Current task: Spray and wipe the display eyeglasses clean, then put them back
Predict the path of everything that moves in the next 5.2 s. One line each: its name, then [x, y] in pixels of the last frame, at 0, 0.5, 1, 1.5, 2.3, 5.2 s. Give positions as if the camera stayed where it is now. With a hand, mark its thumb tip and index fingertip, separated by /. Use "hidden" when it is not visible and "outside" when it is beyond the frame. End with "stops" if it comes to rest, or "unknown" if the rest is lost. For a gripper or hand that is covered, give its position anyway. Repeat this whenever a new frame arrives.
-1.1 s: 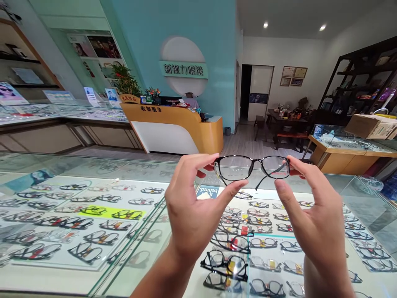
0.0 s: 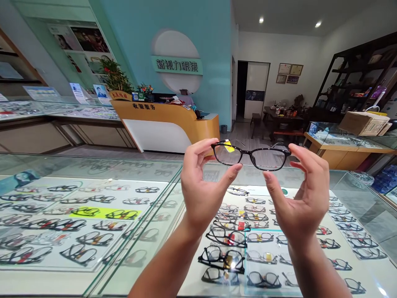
black eyeglasses with yellow tag: [249, 155] [245, 156] [251, 159] [254, 162] [240, 164] [235, 201]
left hand: [242, 163]/[216, 142] [242, 167]/[207, 144] [246, 169]/[214, 141] [247, 169]/[217, 141] [235, 168]/[207, 145] unknown
right hand: [267, 173]/[287, 146] [280, 164]/[279, 147] [290, 162]/[284, 155] [295, 164]/[283, 158] [280, 166]/[273, 162] [237, 188]/[237, 189]

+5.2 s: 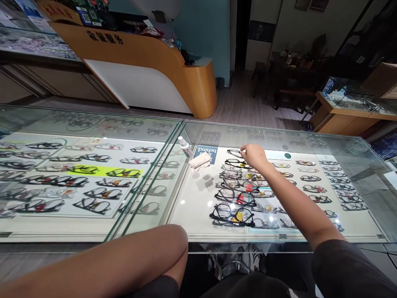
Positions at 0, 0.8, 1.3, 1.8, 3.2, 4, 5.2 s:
thin dark eyeglasses with yellow tag: [236, 152] [241, 134] [257, 152] [250, 158] [248, 156] [261, 149] [258, 147]
right hand: [243, 152]/[241, 152] [250, 138]/[246, 137] [261, 152]/[259, 154] [253, 156]/[252, 157] [249, 157]/[250, 157] [263, 150]/[263, 150] [265, 150]/[263, 147]

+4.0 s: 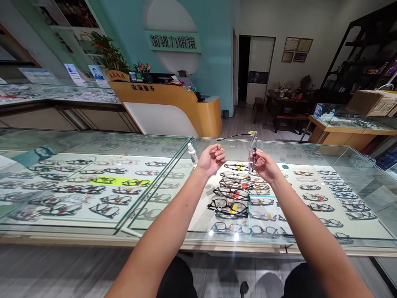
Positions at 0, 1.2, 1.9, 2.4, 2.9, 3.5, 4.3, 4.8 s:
thin dark eyeglasses with yellow tag: [253, 151] [250, 150] [256, 146] [262, 145] [253, 150] [241, 157] [250, 152] [250, 153]
small white spray bottle: [193, 154] [193, 154] [193, 154] [195, 147] [220, 155] [229, 156] [200, 153] [188, 152]
left hand: [222, 144]/[216, 150] [233, 146]/[228, 151] [200, 148]/[176, 140] [202, 143]/[200, 143] [213, 134]/[221, 160] [236, 148]/[234, 156] unknown
right hand: [253, 151]/[255, 153] [254, 149]/[254, 150] [260, 145]/[261, 148] [264, 143]/[267, 146] [251, 150]/[255, 154] [239, 161]/[244, 164] [246, 152]/[252, 156] [247, 151]/[252, 156]

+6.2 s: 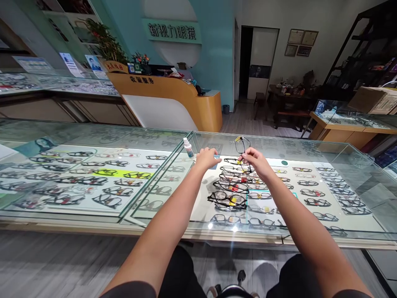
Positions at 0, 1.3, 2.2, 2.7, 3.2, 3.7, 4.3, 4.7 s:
thin dark eyeglasses with yellow tag: [243, 154] [244, 154] [254, 147] stops
cream cleaning cloth: [205, 159] [208, 160] [233, 148] [231, 146] [245, 168] stops
left hand: [219, 158]/[216, 154] [211, 159]/[209, 158] [229, 142]/[230, 144] [233, 147]/[231, 146] [247, 170]/[249, 171] [245, 175]/[247, 175] stops
right hand: [240, 153]/[245, 157] [241, 153]/[246, 157] [252, 143]/[257, 150] stops

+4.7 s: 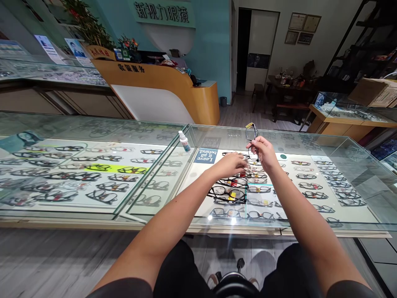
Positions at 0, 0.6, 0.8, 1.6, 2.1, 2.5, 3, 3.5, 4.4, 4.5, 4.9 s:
thin dark eyeglasses with yellow tag: [252, 141] [251, 142] [250, 143] [248, 144] [245, 147] [244, 149] [241, 150] [248, 143] [252, 141] [252, 142] [250, 144]
cream cleaning cloth: [243, 163] [243, 163] [243, 163] [244, 162] [243, 160] [243, 160] [243, 161] [242, 154] [212, 150] stops
left hand: [244, 170]/[246, 170] [245, 169]/[246, 170] [244, 169]/[247, 170] [244, 169]/[247, 170] [243, 168]/[246, 170] [243, 168]/[244, 171] [242, 169]/[242, 171] [240, 158]/[241, 160] [212, 148]/[209, 144] [216, 145]/[212, 137] [223, 144]/[219, 131]
right hand: [249, 138]/[255, 145] [248, 140]/[253, 146] [247, 140]/[253, 146] [245, 142]/[251, 148] [240, 146]/[248, 150] [239, 147]/[246, 151] [236, 152]/[244, 154] [244, 143]/[251, 147] [252, 137]/[257, 145] [251, 137]/[257, 145] [248, 142]/[254, 147]

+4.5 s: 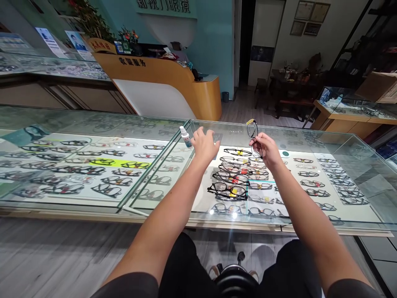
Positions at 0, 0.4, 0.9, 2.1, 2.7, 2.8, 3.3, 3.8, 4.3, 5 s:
thin dark eyeglasses with yellow tag: [254, 138] [252, 141] [254, 139] [243, 143] [241, 143] [242, 143] [254, 135] [249, 136] stops
cream cleaning cloth: [214, 146] [213, 145] [213, 144] [234, 140] [237, 140] [237, 140] [236, 138] [244, 150] [239, 147] [207, 128]
left hand: [218, 141]/[214, 133] [224, 140]/[221, 127] [210, 145]/[210, 138] [239, 136]/[234, 136] [243, 140]/[239, 141] [242, 137]/[237, 142] [235, 131]/[238, 139] [254, 149]/[246, 153] [244, 138]/[246, 142] [214, 131]/[207, 126]
right hand: [254, 134]/[259, 141] [250, 138]/[256, 143] [252, 136]/[257, 142] [239, 147]/[243, 150] [238, 147]/[238, 151] [237, 147]/[237, 151] [253, 133]/[256, 140] [250, 137]/[253, 142] [246, 138]/[249, 144] [251, 135]/[253, 141]

